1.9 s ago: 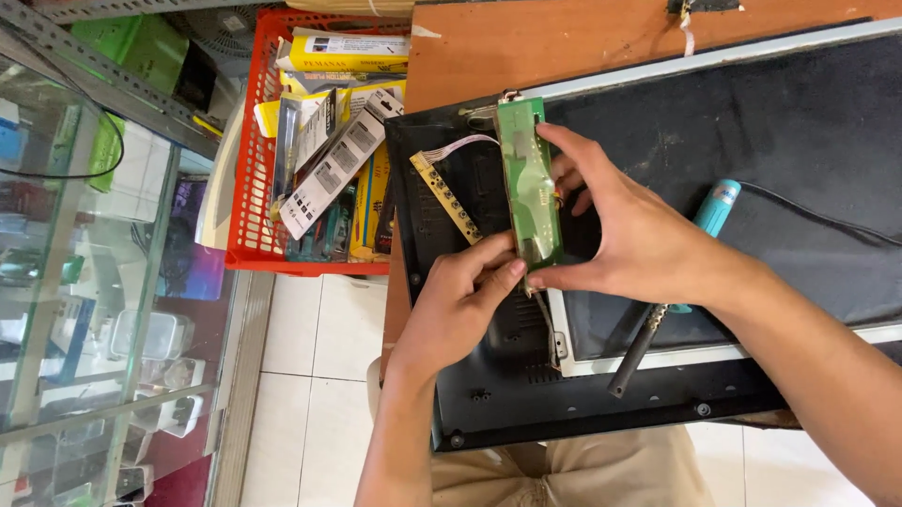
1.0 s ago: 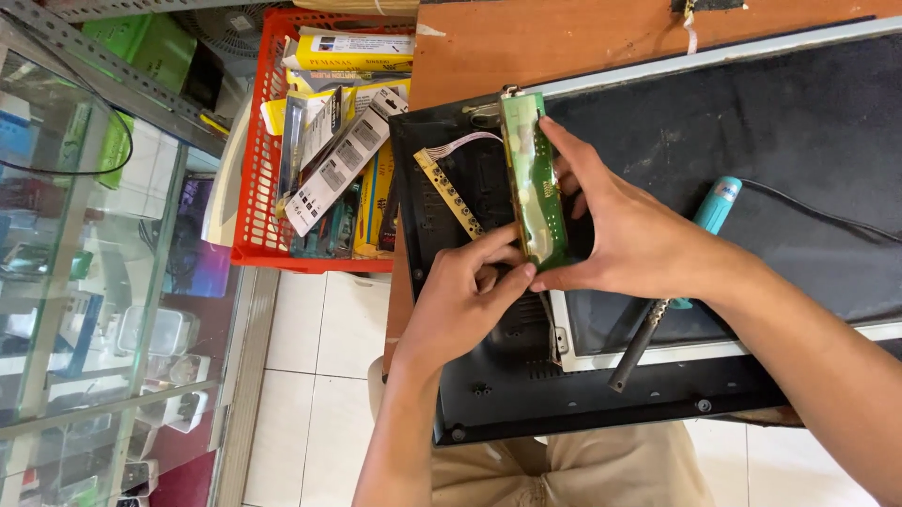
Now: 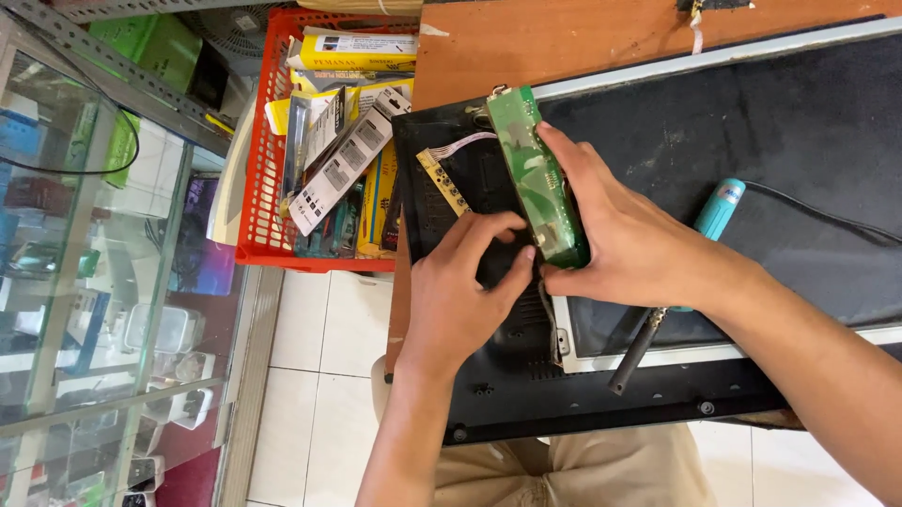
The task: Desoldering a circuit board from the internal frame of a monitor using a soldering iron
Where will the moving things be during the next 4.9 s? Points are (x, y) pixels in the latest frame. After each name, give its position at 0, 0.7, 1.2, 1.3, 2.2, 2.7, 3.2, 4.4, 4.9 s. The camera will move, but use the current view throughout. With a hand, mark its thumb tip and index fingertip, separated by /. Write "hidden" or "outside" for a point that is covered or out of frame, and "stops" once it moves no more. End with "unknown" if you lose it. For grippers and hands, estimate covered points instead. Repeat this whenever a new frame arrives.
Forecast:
left hand: (523, 248)/(521, 223) (534, 249)/(522, 228) (524, 224)/(521, 205) (522, 223)/(529, 206) (530, 224)/(536, 206) (519, 222)/(526, 208) (536, 235)/(533, 208) (514, 208)/(522, 203) (495, 190)/(508, 182)
right hand: (547, 279)/(539, 124) (542, 274)/(526, 145) (544, 261)/(537, 172) (544, 259)/(538, 171) (546, 244)/(551, 175) (541, 255)/(539, 177) (550, 246)/(533, 174) (547, 258)/(535, 173) (533, 237)/(539, 204)

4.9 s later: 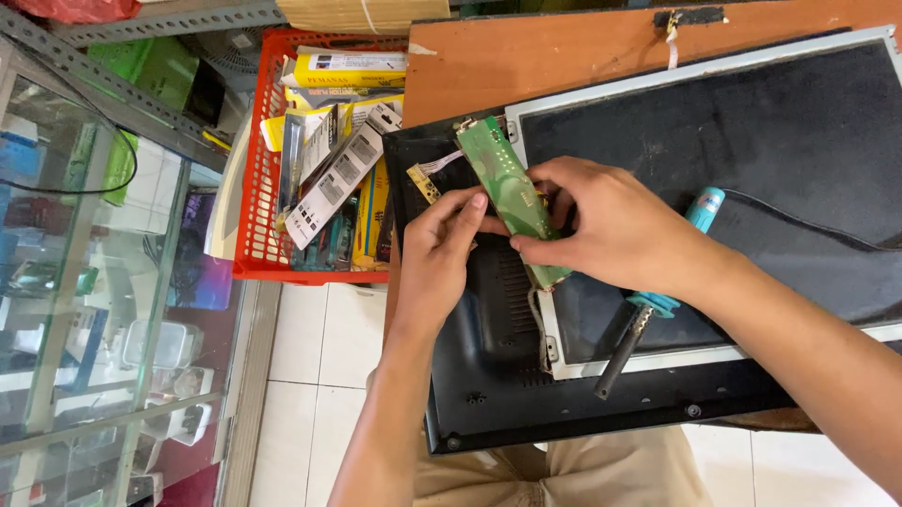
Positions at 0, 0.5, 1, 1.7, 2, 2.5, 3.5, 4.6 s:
long green circuit board: (513, 200) (518, 187) (513, 180) (526, 184) (524, 198) (523, 204) (513, 209) (506, 229)
left hand: (482, 202)/(495, 194) (497, 188)/(509, 184) (498, 205)/(508, 198) (497, 159)/(477, 100) (489, 150)/(486, 126) (492, 162)/(497, 139) (479, 167)/(486, 140) (481, 170)/(490, 153)
right hand: (520, 247)/(525, 215) (522, 236)/(522, 201) (515, 229)/(534, 186) (517, 221)/(526, 184) (507, 201)/(536, 200) (508, 211)/(532, 194) (510, 205)/(501, 113) (538, 168)/(489, 157)

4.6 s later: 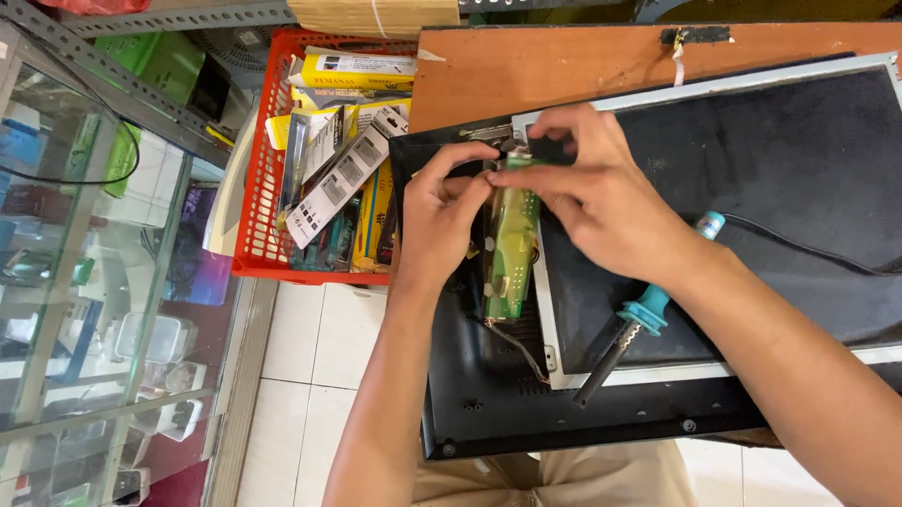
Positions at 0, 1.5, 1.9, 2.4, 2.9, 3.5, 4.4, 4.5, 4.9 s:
long green circuit board: (510, 237) (497, 229) (501, 229) (499, 233) (503, 233) (501, 235) (481, 241) (474, 244) (485, 254)
teal soldering iron: (653, 301) (653, 301) (653, 301) (653, 301) (653, 301) (666, 293) (704, 149) (696, 136) (651, 125)
strip of translucent yellowish tape: (516, 232) (540, 257) (543, 257) (535, 255) (514, 271) stops
left hand: (488, 177)/(497, 161) (515, 192)/(489, 146) (508, 182)/(495, 147) (492, 207)/(490, 152) (496, 199)/(497, 156) (496, 196)/(498, 165) (434, 191)/(465, 166) (422, 193)/(453, 169) (475, 196)/(473, 178)
right hand: (544, 177)/(496, 165) (550, 206)/(541, 199) (553, 213)/(528, 203) (526, 238)/(522, 215) (679, 289)/(670, 244) (717, 233)/(734, 283) (780, 97)/(725, 120) (757, 84)/(720, 115) (707, 81)/(668, 101)

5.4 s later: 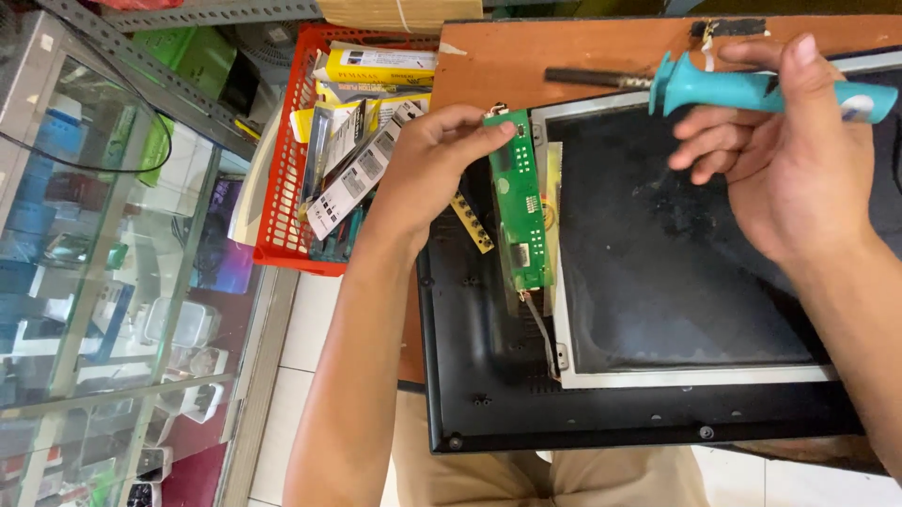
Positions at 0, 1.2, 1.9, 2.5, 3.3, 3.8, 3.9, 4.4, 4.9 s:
long green circuit board: (519, 200) (568, 215) (564, 215) (548, 291) (567, 215) stops
teal soldering iron: (712, 89) (647, 113) (647, 114) (643, 116) (640, 110) (667, 97) (700, 88) (799, 86) (767, 106)
left hand: (513, 131)/(510, 134) (517, 198)/(525, 161) (507, 204)/(543, 185) (654, 195)/(647, 182) (586, 148)/(585, 136) (581, 146)/(571, 142) (581, 145)/(571, 139) (583, 146)/(571, 149) (580, 149)/(572, 153)
right hand: (801, 50)/(716, 56) (608, 162)/(640, 112) (604, 169)/(642, 116) (627, 177)/(643, 116) (604, 169)/(634, 121) (651, 113)/(650, 89) (713, 82)/(697, 75) (865, 70)/(831, 50) (796, 108)/(811, 92)

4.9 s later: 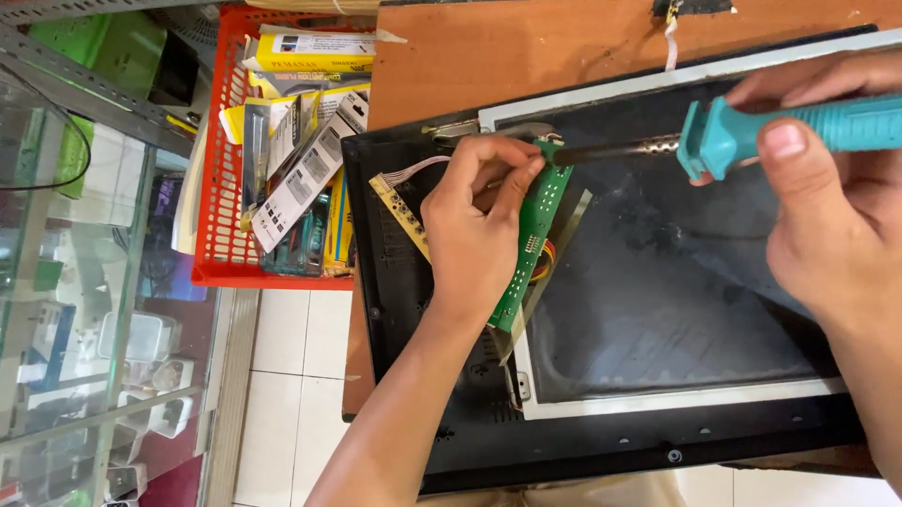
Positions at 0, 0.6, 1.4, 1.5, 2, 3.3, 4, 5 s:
long green circuit board: (533, 237) (552, 224) (534, 240) (534, 240) (528, 238) (522, 237) (530, 240) (527, 225)
teal soldering iron: (747, 135) (734, 160) (757, 176) (762, 179) (759, 177) (735, 161) (747, 172) (728, 167)
left hand: (537, 164)/(528, 171) (535, 179)/(548, 174) (539, 176)/(537, 179) (545, 176)/(536, 181) (538, 173)/(523, 188) (535, 171)/(517, 184) (543, 178)/(523, 189) (569, 208)/(554, 185)
right hand: (777, 126)/(793, 103) (752, 146)/(788, 120) (784, 179)/(806, 147) (796, 180)/(815, 151) (783, 180)/(809, 150) (756, 162)/(780, 133) (801, 177)/(814, 147) (752, 161)/(780, 136)

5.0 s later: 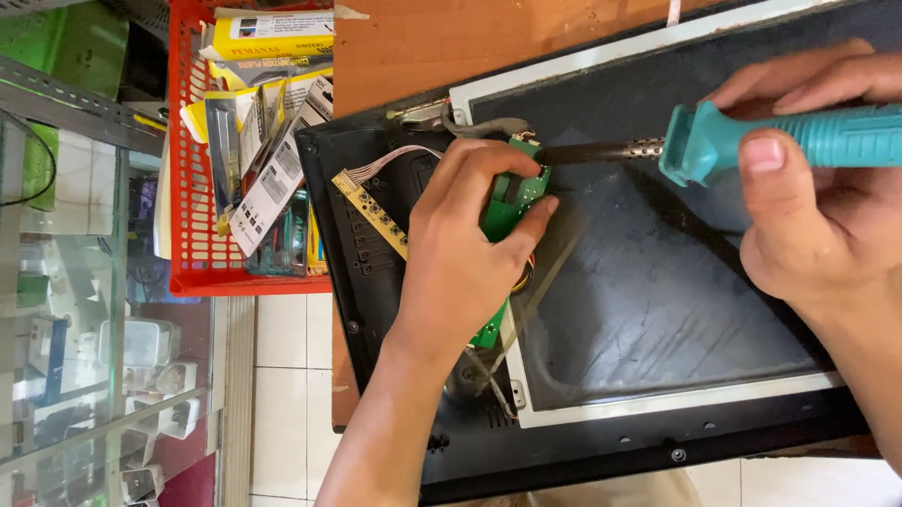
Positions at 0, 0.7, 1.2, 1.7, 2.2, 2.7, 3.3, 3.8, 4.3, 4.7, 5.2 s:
long green circuit board: (505, 221) (537, 168) (533, 166) (535, 164) (542, 162) (506, 209) (504, 229) (497, 238) (499, 278) stops
teal soldering iron: (727, 144) (776, 141) (732, 168) (694, 192) (675, 192) (762, 114) (737, 138) (720, 150) (719, 153) (724, 159) (716, 165)
left hand: (550, 199)/(531, 175) (565, 210)/(559, 186) (565, 204)/(558, 191) (570, 203)/(561, 188) (566, 195)/(560, 189) (515, 175)/(514, 179) (528, 190)/(527, 182) (521, 198)/(525, 191) (512, 201)/(514, 191) (513, 200)/(517, 189) (510, 204)/(512, 196)
right hand: (755, 135)/(788, 103) (820, 117)/(832, 95) unknown

